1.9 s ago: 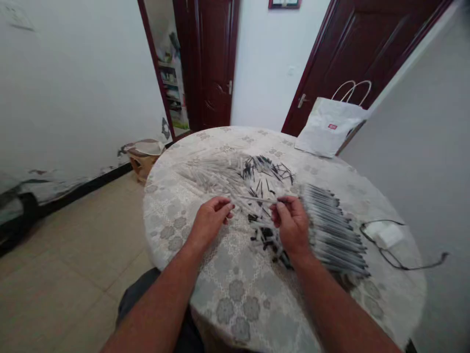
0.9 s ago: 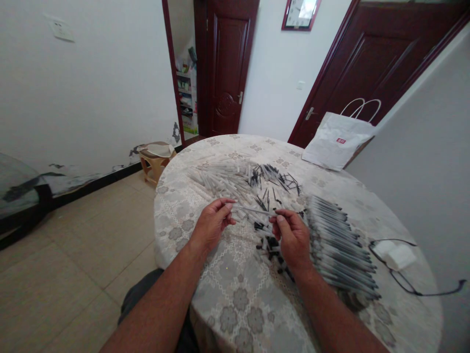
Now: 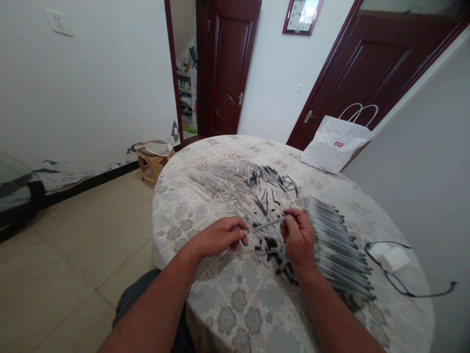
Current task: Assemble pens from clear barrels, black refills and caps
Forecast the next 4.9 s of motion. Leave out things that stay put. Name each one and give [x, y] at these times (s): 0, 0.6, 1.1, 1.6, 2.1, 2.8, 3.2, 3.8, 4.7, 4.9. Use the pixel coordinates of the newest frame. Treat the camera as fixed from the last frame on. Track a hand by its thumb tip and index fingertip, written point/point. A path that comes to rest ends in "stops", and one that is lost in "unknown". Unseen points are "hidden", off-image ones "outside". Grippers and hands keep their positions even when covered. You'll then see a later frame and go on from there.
clear pen barrel with refill: [266, 225] [245, 214] [241, 215] [238, 215] [242, 218] [281, 223] [338, 240] [330, 237] hidden hidden
left hand: [246, 236]/[250, 236] [222, 202]/[222, 199] [226, 202]/[227, 201] [224, 200]/[225, 199] [227, 201]/[229, 201] [256, 228]/[254, 222] [249, 219]/[246, 218] [246, 217]/[244, 218] [239, 218]/[241, 218] [241, 218]/[242, 219]
right hand: [287, 215]/[284, 214] [265, 226]/[266, 224] [257, 231]/[255, 224] [252, 236]/[244, 225] [255, 229]/[251, 229] [272, 240]/[273, 243] [348, 246]/[344, 246] [333, 243]/[328, 241] [264, 222]/[266, 224] [268, 219]/[268, 222]

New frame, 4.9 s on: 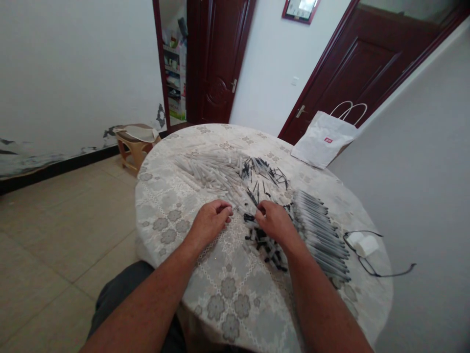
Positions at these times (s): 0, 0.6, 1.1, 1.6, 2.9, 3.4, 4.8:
clear pen barrel: hidden [222, 204] [224, 204] [219, 200] [224, 204] [228, 206] [212, 198]
black pen refill: [253, 199] [253, 199] [258, 205] [249, 213] [239, 215] hidden hidden
left hand: [233, 209]/[234, 210] [225, 197]/[224, 204] [224, 197]/[222, 203] [223, 196]/[222, 201] [228, 201]/[225, 205] [234, 207]/[233, 212] [220, 195]/[220, 203]
right hand: [259, 211]/[258, 213] [269, 213]/[271, 215] [269, 219]/[269, 222] [258, 224]/[261, 231] [246, 224]/[242, 217] [242, 218]/[245, 218] [254, 219]/[251, 219]

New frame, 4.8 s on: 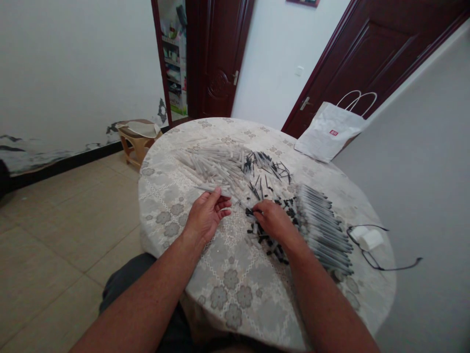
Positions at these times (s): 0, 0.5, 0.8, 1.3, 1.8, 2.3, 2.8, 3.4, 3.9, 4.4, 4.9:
clear pen barrel: [213, 192] [216, 194] [216, 194] [218, 195] [223, 197] [223, 196] [224, 197] [224, 198] stops
left hand: [222, 189]/[221, 197] [223, 189]/[222, 197] [223, 190]/[221, 197] [226, 191]/[224, 198] [229, 193]/[229, 196] [233, 198]/[231, 197] [234, 197]/[233, 199] [233, 196]/[233, 202] [234, 199]/[233, 201] [235, 200]/[233, 202] [236, 202]/[234, 204]
right hand: [256, 213]/[253, 213] [249, 211]/[246, 212] [248, 212]/[248, 213] [250, 206]/[248, 206] [243, 205]/[244, 202] [243, 206]/[242, 203] [246, 204]/[243, 202] [245, 206]/[243, 204] [244, 208]/[244, 203] [247, 206]/[244, 211] [247, 207]/[247, 221]

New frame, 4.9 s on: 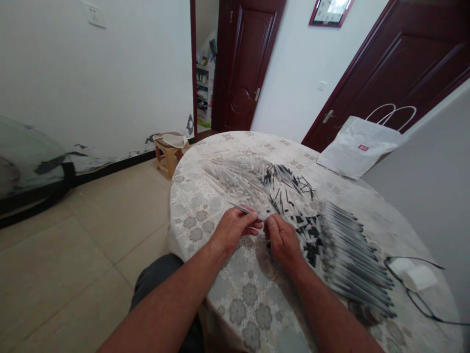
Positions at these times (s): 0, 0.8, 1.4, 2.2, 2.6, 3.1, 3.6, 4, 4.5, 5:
clear pen barrel: [246, 212] [248, 209] [251, 208] [249, 209] [249, 209] [250, 212] [249, 210] [250, 210] [263, 208] [283, 209]
left hand: [259, 213]/[256, 215] [255, 209]/[252, 210] [256, 209]/[252, 210] [256, 209]/[252, 210] [256, 209]/[252, 212] [256, 210]/[253, 212] [256, 209]/[253, 213] [256, 209]/[254, 212] [269, 210]/[267, 215] [260, 226]/[260, 220]
right hand: [269, 219]/[269, 234] [273, 218]/[268, 229] [273, 217]/[269, 231] [271, 218]/[268, 227] [271, 219]/[268, 224] [272, 219]/[271, 230] [273, 221]/[271, 231] [273, 216]/[272, 232] [280, 221]/[279, 222] [300, 223]/[297, 220]

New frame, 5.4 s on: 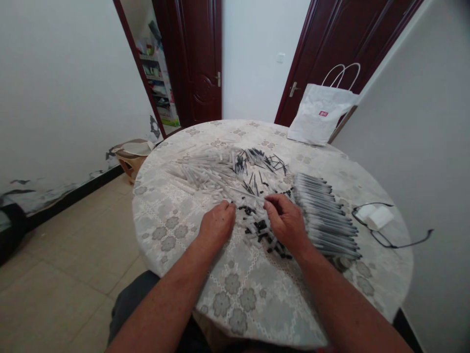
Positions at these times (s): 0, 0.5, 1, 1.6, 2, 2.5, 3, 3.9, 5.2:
clear pen barrel: [250, 196] [250, 196] [248, 200] [244, 202] [241, 204] [229, 206] [232, 209] [323, 199] hidden
clear pen cap: hidden [233, 204] [229, 202] [220, 198] [221, 199] hidden hidden hidden hidden
left hand: [233, 215]/[236, 211] [231, 216]/[235, 210] [230, 206]/[229, 202] [220, 199]/[221, 197] [220, 199]/[220, 197] [213, 195]/[214, 194] [214, 195]/[216, 193] [234, 208]/[233, 207] [209, 195]/[208, 195]
right hand: [268, 204]/[265, 203] [267, 204]/[264, 201] [269, 206]/[268, 202] [269, 208]/[267, 203] [263, 211]/[262, 207] [248, 224]/[241, 216] [246, 220]/[242, 220] [331, 203]/[326, 203] [260, 206]/[256, 204]

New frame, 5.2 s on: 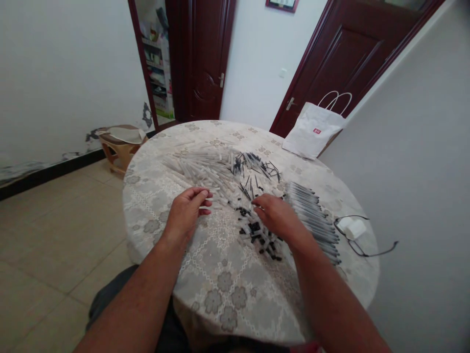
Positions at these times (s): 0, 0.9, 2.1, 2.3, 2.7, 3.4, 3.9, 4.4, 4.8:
black pen refill: hidden hidden [246, 193] [247, 193] [246, 192] [249, 193] [225, 201] [225, 202] [221, 202]
left hand: [210, 192]/[208, 192] [203, 191]/[204, 192] [207, 192]/[209, 199] [209, 192]/[210, 200] [210, 192]/[210, 200] [204, 191]/[204, 196] [196, 185]/[197, 192] [195, 186]/[195, 192] [213, 193]/[210, 197]
right hand: [257, 208]/[252, 206] [231, 195]/[233, 195] [258, 200]/[255, 196] [256, 200]/[255, 198] [250, 199]/[255, 201] [257, 197]/[258, 199] [235, 208]/[234, 210] [235, 209]/[235, 211] [228, 208]/[225, 206]

